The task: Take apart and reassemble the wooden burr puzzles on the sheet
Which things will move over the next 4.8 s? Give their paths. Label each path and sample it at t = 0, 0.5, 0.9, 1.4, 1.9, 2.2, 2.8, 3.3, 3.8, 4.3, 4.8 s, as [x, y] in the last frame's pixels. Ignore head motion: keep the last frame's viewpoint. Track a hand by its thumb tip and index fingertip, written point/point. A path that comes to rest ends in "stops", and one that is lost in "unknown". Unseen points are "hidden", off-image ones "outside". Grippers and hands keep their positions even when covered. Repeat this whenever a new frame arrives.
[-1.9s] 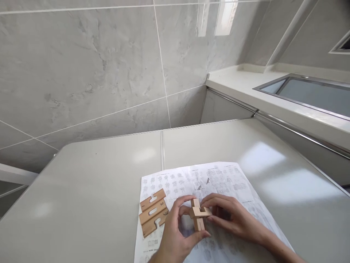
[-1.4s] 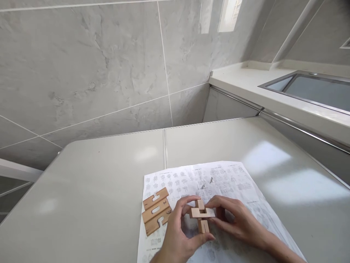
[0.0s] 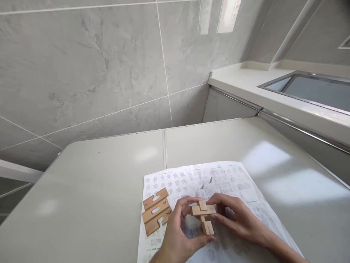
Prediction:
light wooden notched block with split end: [205, 219] [205, 220] [205, 220] [206, 222] [195, 208] [194, 208] [195, 207] [195, 208] [196, 208] [198, 211] [203, 217]
light wooden notched crossbar block: [204, 210] [204, 210] [204, 211] [204, 212] [192, 199] [192, 199] [193, 200] [194, 199] [195, 200] [196, 202] [197, 207]
wooden notched block marked 2: hidden hidden hidden hidden [206, 227] [206, 227] [215, 204] [223, 196] [220, 201] [212, 207] [211, 212]
left hand: [216, 241]/[197, 202] [217, 242]/[197, 203] [217, 242]/[197, 203] [216, 243]/[197, 204] [201, 220]/[183, 196] [201, 219]/[183, 195] [201, 219]/[185, 196] [204, 218]/[187, 197] [203, 218]/[187, 196] [207, 224]/[189, 197] [211, 231]/[192, 198]
right hand: [209, 214]/[206, 211] [209, 214]/[206, 212] [210, 214]/[206, 213] [210, 215]/[206, 213] [206, 242]/[204, 224] [209, 239]/[197, 218] [215, 210]/[210, 192] [216, 205]/[217, 187] [222, 197]/[211, 193] [217, 208]/[211, 205] [214, 215]/[211, 211]

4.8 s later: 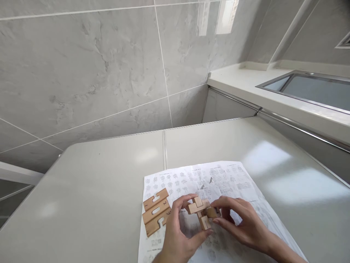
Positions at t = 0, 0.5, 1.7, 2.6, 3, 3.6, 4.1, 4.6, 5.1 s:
light wooden notched block with split end: [202, 217] [207, 221] [209, 227] [230, 169] [244, 167] stops
light wooden notched crossbar block: [197, 207] [201, 215] [200, 222] [230, 169] [247, 168] stops
wooden notched block marked 2: [211, 212] [209, 219] [211, 223] [233, 175] [245, 172] stops
flat notched wooden slat marked 1: [156, 199] [156, 199] [156, 199] [156, 200] [157, 201] [186, 202] stops
flat slotted wooden slat marked 2: [156, 210] [156, 210] [156, 210] [156, 210] [156, 213] [187, 211] [189, 210] [189, 210] [191, 212]
flat notched wooden slat marked 3: [157, 222] [157, 222] [157, 222] [157, 222] [159, 225] [190, 226] [190, 228] [192, 231] [197, 241]
left hand: [210, 230]/[192, 198] [211, 236]/[200, 205] [220, 253]/[200, 211] [174, 214]/[173, 193] [158, 224]/[152, 200] [190, 219]/[184, 194] [183, 200]/[177, 196] [185, 208]/[183, 210] [189, 211]/[186, 209]
right hand: [213, 215]/[211, 211] [211, 225]/[208, 218] [211, 216]/[218, 233] [234, 172]/[235, 185] [242, 170]/[250, 174] [240, 170]/[240, 178] [205, 226]/[197, 225] [200, 233]/[201, 227] [203, 238]/[207, 239]

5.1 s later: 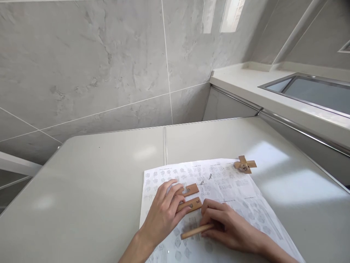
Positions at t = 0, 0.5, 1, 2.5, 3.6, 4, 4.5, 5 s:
flat slotted wooden slat marked 2: [190, 206] [194, 210] [186, 196] [193, 195] [199, 203] stops
flat notched wooden slat marked 3: [196, 231] [207, 197] [204, 199] [203, 205] [200, 206] stops
left hand: [188, 205]/[185, 203] [192, 211]/[192, 210] [188, 201]/[195, 193] [191, 212]/[194, 185] [197, 215]/[204, 196] stops
right hand: [201, 231]/[204, 232] [210, 203]/[219, 209] [208, 200]/[210, 211] [204, 206]/[207, 221] [200, 213]/[206, 226] [200, 214]/[205, 227] [201, 218]/[206, 229] [202, 219]/[208, 230]

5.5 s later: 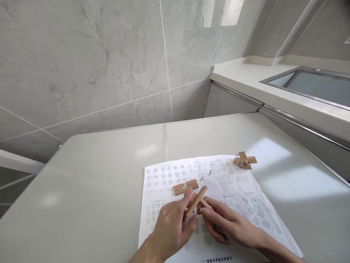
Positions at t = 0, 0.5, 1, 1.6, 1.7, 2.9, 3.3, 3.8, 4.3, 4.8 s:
flat notched wooden slat marked 1: [185, 187] [185, 187] [185, 187] [184, 190] [184, 190] [193, 174] [192, 183] [191, 187] [191, 196] [190, 199]
flat slotted wooden slat marked 2: [196, 202] [203, 210] [188, 206] [164, 189] [163, 189] [169, 188] [178, 197] [182, 201] [182, 203] [183, 204]
flat notched wooden slat marked 3: [203, 202] [208, 211] [195, 211] [170, 199] [169, 198] [175, 196] [180, 210] [184, 214] [186, 214] [187, 216]
left hand: [197, 215]/[195, 192] [190, 211]/[193, 193] [182, 198]/[184, 206] [157, 178]/[168, 181] [156, 178]/[168, 181] [164, 180]/[175, 184] [173, 185]/[179, 202] [178, 189]/[183, 203] [180, 189]/[183, 204] [181, 189]/[183, 205]
right hand: [202, 208]/[200, 218] [210, 211]/[213, 224] [213, 211]/[219, 238] [196, 190]/[190, 184] [194, 189]/[186, 183] [202, 176]/[201, 177] [200, 181]/[197, 188] [201, 183]/[197, 188] [199, 189]/[195, 194] [197, 191]/[193, 195]

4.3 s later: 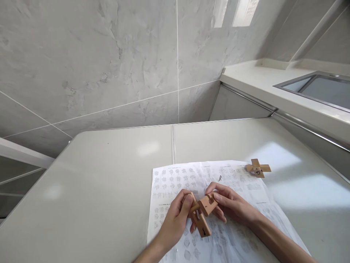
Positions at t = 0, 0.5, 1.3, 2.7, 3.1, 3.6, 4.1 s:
flat notched wooden slat marked 1: [208, 203] [208, 206] [197, 215] [193, 229] [216, 175] [231, 155] [235, 155]
flat slotted wooden slat marked 2: [195, 207] [196, 209] [203, 212] [200, 229] [217, 178] [232, 157] [235, 157]
flat notched wooden slat marked 3: [200, 220] [201, 222] [202, 227] [195, 235] [217, 178] [231, 159] [235, 157]
left hand: [194, 194]/[195, 209] [195, 194]/[195, 210] [196, 199]/[199, 204] [197, 199]/[207, 212] [190, 189]/[203, 199] [193, 190]/[202, 203] [193, 191]/[201, 204]
right hand: [213, 194]/[207, 199] [210, 196]/[204, 200] [204, 202]/[201, 205] [208, 242]/[206, 245] [220, 187]/[221, 204] [232, 165]/[229, 170] [235, 160]/[232, 164]

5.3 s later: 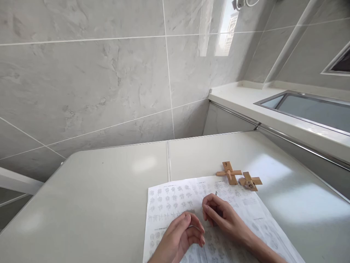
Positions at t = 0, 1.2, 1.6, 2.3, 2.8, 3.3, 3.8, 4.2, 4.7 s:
light wooden notched block with split end: [249, 181] [249, 181] [249, 181] [249, 181] [249, 178] [251, 178] [242, 184] [216, 222] [207, 256]
light wooden notched crossbar block: [253, 181] [253, 181] [253, 181] [253, 181] [255, 179] [258, 179] [242, 186] [218, 225] [202, 247]
wooden notched block marked 2: [249, 185] [249, 185] [249, 185] [249, 185] [252, 184] [256, 184] [249, 188] [223, 225] [214, 260]
left hand: [190, 212]/[199, 228] [193, 212]/[201, 227] [193, 215]/[201, 227] [193, 214]/[200, 228] [193, 213]/[201, 228] [194, 213]/[202, 226] [194, 213]/[202, 226] [203, 237]/[208, 220] outside/[213, 237]
right hand: [204, 204]/[204, 212] [203, 205]/[205, 215] [203, 205]/[205, 215] [245, 177]/[255, 200] [250, 175]/[257, 195] [251, 176]/[258, 193] [234, 192]/[241, 212] [216, 245]/outside outside

